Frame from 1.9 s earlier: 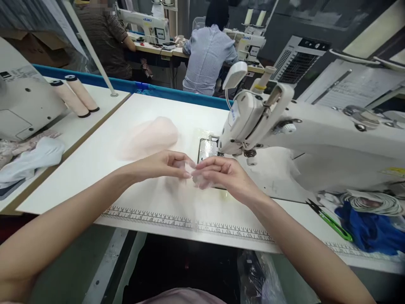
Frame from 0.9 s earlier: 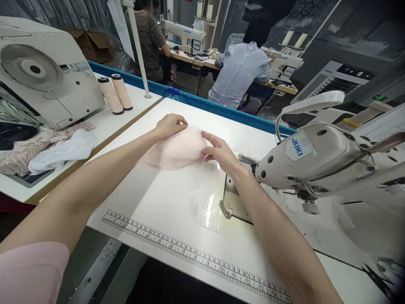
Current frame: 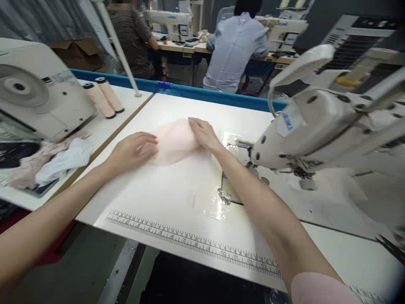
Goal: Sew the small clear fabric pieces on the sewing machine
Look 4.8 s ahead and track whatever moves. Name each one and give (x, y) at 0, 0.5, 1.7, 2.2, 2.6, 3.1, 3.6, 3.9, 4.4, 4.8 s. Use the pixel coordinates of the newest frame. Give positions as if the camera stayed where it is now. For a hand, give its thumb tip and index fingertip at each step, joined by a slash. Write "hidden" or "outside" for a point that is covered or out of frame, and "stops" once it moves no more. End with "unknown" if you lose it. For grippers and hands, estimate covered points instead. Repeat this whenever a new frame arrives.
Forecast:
sheer pale pink fabric piece: hidden hidden (345, 280) (297, 258) (291, 252) (252, 245) (247, 215) (249, 213) stops
left hand: (154, 150)/(158, 145) (220, 214)/(234, 221) (330, 214)/(312, 219) (268, 221)/(259, 230) (286, 216)/(266, 218) (269, 201)/(249, 215) (255, 194)/(248, 193) (248, 193)/(249, 194) (248, 192)/(251, 193) (254, 194)/(246, 196)
right hand: (189, 119)/(186, 119) (279, 208)/(253, 204) (339, 235)/(370, 271) (297, 204)/(300, 235) (284, 200)/(285, 222) (269, 217)/(259, 208) (261, 198)/(261, 198) (264, 197)/(259, 194) (262, 201)/(259, 194) (261, 201)/(255, 196)

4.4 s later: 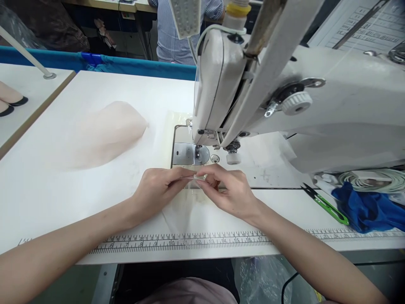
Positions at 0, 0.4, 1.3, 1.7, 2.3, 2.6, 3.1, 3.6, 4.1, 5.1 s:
sheer pale pink fabric piece: (189, 199) (188, 201) (190, 208) (197, 194) (201, 192) (202, 191) (199, 188) (201, 183) (201, 180) (203, 179)
left hand: (189, 176)/(195, 175) (192, 177)/(188, 180) (191, 186)/(194, 190) (190, 179)/(191, 168) (195, 187)/(199, 174) (196, 183)/(202, 170) (195, 182)/(201, 168) (198, 180)/(199, 164) (197, 179)/(199, 163) (190, 179)/(187, 182)
right hand: (201, 182)/(197, 176) (200, 182)/(194, 178) (203, 194)/(202, 199) (197, 170)/(195, 172) (201, 165)/(197, 159) (217, 158)/(215, 149) (211, 172)/(202, 161) (212, 167)/(204, 161) (211, 166)/(204, 155) (215, 181)/(213, 184)

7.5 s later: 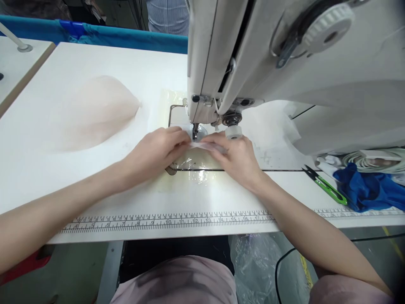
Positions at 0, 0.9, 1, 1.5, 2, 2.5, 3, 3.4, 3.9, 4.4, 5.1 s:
sheer pale pink fabric piece: (199, 144) (196, 148) (196, 147) (195, 143) (195, 140) (194, 140) (194, 140) (192, 142) (191, 149) (196, 150) (196, 151)
left hand: (189, 145)/(189, 149) (185, 161)/(198, 155) (186, 161)/(197, 154) (188, 151)/(197, 144) (186, 152)/(196, 146) (188, 150)/(196, 144) (188, 148)/(196, 142) (191, 155)/(183, 142) (186, 150)/(190, 146) (191, 155)/(195, 147) (197, 164)/(198, 143)
right hand: (202, 144)/(200, 145) (206, 155)/(198, 160) (206, 155)/(198, 159) (207, 146)/(200, 148) (207, 149)/(199, 152) (205, 146)/(200, 147) (205, 144)/(200, 144) (216, 146)/(200, 144) (208, 154)/(195, 155) (209, 149)/(202, 151) (205, 147)/(201, 141)

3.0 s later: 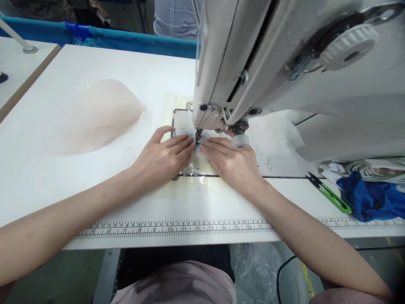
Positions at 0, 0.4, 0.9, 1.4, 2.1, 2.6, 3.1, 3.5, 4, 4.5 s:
sheer pale pink fabric piece: (197, 145) (195, 148) (194, 155) (199, 156) (199, 156) (199, 157) (198, 155) (197, 154) (198, 150) (196, 145)
left hand: (191, 154)/(199, 147) (194, 161)/(186, 147) (190, 156)/(194, 152) (194, 161)/(198, 152) (200, 169)/(202, 149) (202, 175)/(201, 149) (188, 167)/(199, 158) (188, 170)/(197, 161) (190, 165)/(200, 157) (190, 164)/(200, 156)
right hand: (209, 150)/(204, 149) (220, 152)/(203, 149) (212, 161)/(198, 161) (213, 155)/(205, 156) (209, 152)/(204, 146) (209, 154)/(204, 145) (208, 165)/(203, 167) (208, 165)/(203, 173) (209, 158)/(200, 161) (208, 157)/(199, 157)

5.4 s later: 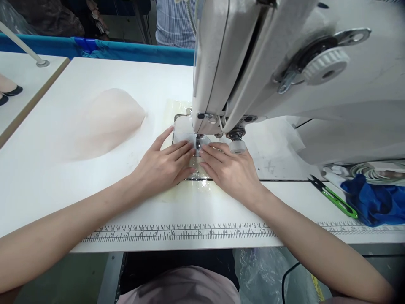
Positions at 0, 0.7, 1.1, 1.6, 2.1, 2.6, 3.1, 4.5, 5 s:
sheer pale pink fabric piece: (194, 142) (194, 142) (187, 167) (194, 181) (201, 185) (201, 186) stops
left hand: (196, 167)/(199, 153) (191, 157)/(191, 143) (180, 157)/(177, 147) (185, 164)/(185, 170) (190, 173)/(191, 175) (194, 173)/(197, 177) (193, 172)/(196, 173) (192, 170)/(190, 175) (194, 175)/(195, 178)
right hand: (203, 160)/(202, 153) (208, 158)/(206, 154) (200, 172)/(196, 164) (200, 170)/(196, 158) (201, 168)/(198, 168) (201, 171)/(198, 174) (200, 175)/(199, 172) (205, 171)/(197, 171) (205, 186)/(199, 197)

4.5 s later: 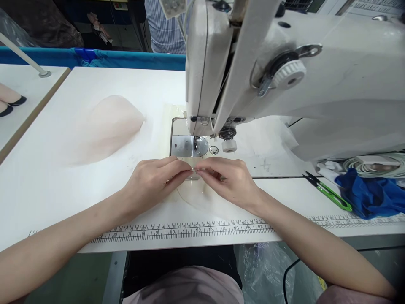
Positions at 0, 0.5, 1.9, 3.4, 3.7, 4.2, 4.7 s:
sheer pale pink fabric piece: (196, 186) (196, 186) (199, 167) (200, 163) (206, 157) (197, 162) (199, 161)
left hand: (189, 169)/(187, 174) (191, 174)/(192, 177) (194, 170)/(197, 160) (193, 169)/(200, 160) (198, 155)/(198, 161) (191, 166)/(199, 164) (194, 175)/(200, 162)
right hand: (201, 170)/(194, 171) (202, 184)/(196, 195) (202, 157)/(203, 149) (206, 164)/(206, 166) (204, 160)/(205, 157) (207, 163)/(204, 167) (207, 165)/(204, 170)

